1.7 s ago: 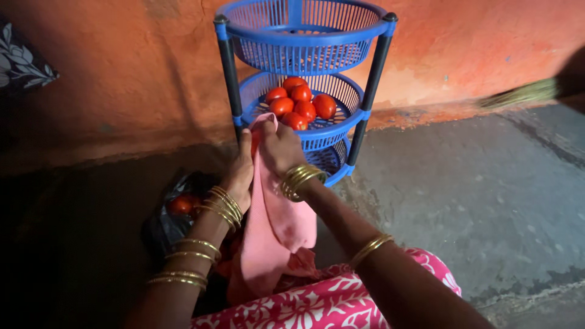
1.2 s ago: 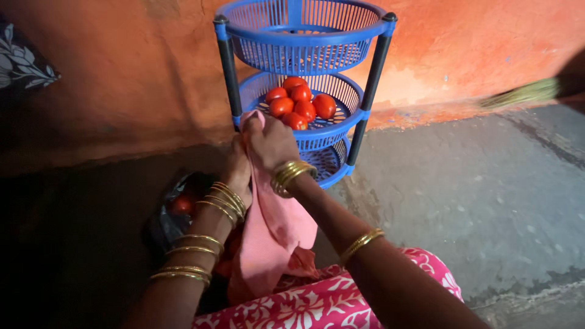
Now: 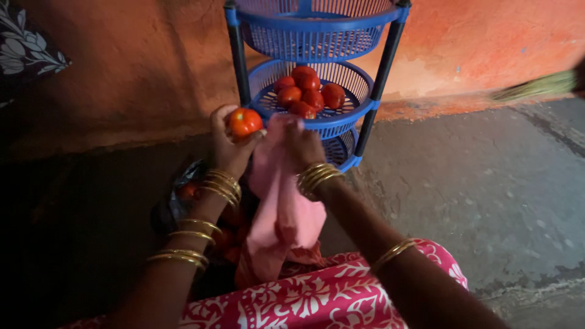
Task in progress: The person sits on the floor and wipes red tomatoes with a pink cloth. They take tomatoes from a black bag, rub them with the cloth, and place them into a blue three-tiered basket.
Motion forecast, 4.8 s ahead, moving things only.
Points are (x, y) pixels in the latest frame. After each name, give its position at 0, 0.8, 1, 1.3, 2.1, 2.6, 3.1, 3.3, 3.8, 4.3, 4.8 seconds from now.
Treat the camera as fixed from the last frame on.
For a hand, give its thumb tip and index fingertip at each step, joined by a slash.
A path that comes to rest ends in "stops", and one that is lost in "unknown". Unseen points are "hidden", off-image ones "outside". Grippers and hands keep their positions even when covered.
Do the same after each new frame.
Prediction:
red tomato: (245, 123) (231, 136) (230, 143) (231, 136) (258, 141) (259, 143) (266, 131) hidden hidden hidden hidden
pink cloth: (282, 199) (270, 193) (266, 197) (268, 197) (283, 197) (287, 195) (288, 199) (286, 197) (287, 201) stops
left hand: (266, 133)/(238, 107) (212, 108)/(232, 116) (211, 107)/(230, 118) (211, 115)/(228, 118) (241, 116)/(259, 118) (245, 116)/(263, 121) (278, 121)/(286, 127) (259, 114)/(278, 124) (253, 118)/(266, 122) (248, 101)/(267, 100) (237, 113)/(268, 114)
right hand: (287, 125)/(291, 134) (230, 119)/(243, 106) (225, 126)/(244, 126) (232, 121)/(246, 123) (248, 106)/(259, 115) (271, 109)/(268, 119) (293, 106)/(279, 116) (281, 104)/(276, 106) (266, 128)/(267, 107) (261, 126)/(268, 100) (255, 113)/(254, 107)

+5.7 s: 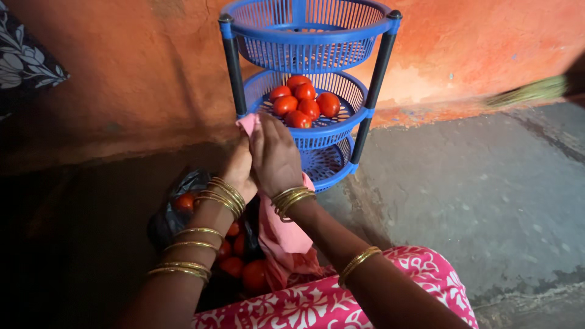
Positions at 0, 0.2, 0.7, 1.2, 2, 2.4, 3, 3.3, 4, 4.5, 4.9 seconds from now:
red tomato: hidden hidden (252, 134) (263, 140) (232, 158) (233, 158) (235, 163) (229, 151) (236, 151) (238, 141) (240, 131)
pink cloth: (282, 218) (283, 204) (279, 212) (285, 212) (305, 171) (296, 160) (299, 197) (290, 190) (297, 180) (255, 195) (268, 185)
left hand: (249, 127)/(268, 128) (251, 137)/(268, 138) (247, 129)/(257, 127) (268, 145)/(254, 121) (206, 142)/(239, 148) (203, 142)/(237, 147) (215, 133)/(243, 148) (213, 117)/(237, 134) (216, 124)/(246, 134) (220, 98)/(242, 109) (228, 110)/(253, 116)
right hand: (261, 126)/(262, 117) (272, 124)/(270, 136) (270, 124)/(268, 115) (272, 153)/(275, 157) (322, 57)/(326, 72) (302, 124)/(308, 124) (278, 144)/(289, 147) (270, 144)/(284, 145) (297, 96)/(292, 80) (241, 133)/(246, 118) (253, 104)/(253, 116)

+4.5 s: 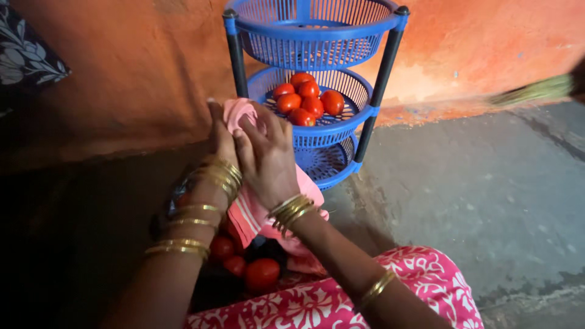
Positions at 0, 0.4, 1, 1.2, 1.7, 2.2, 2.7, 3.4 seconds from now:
red tomato: (243, 141) (245, 132) (242, 113) (248, 132) (241, 136) (244, 134) (246, 140) (253, 137)
pink cloth: (261, 196) (273, 186) (262, 196) (279, 197) (267, 200) (274, 195) (277, 196) (281, 195)
left hand: (226, 97)/(247, 109) (234, 110)/(258, 116) (223, 107)/(252, 113) (225, 118)/(254, 124) (224, 112)/(251, 120) (223, 120)/(249, 122) (224, 115)/(255, 123) (229, 115)/(257, 124)
right hand: (248, 134)/(253, 119) (258, 104)/(259, 116) (252, 129)/(251, 121) (263, 112)/(261, 106) (256, 142)/(248, 129) (259, 112)/(255, 106) (259, 117)/(251, 106) (265, 117)/(259, 110)

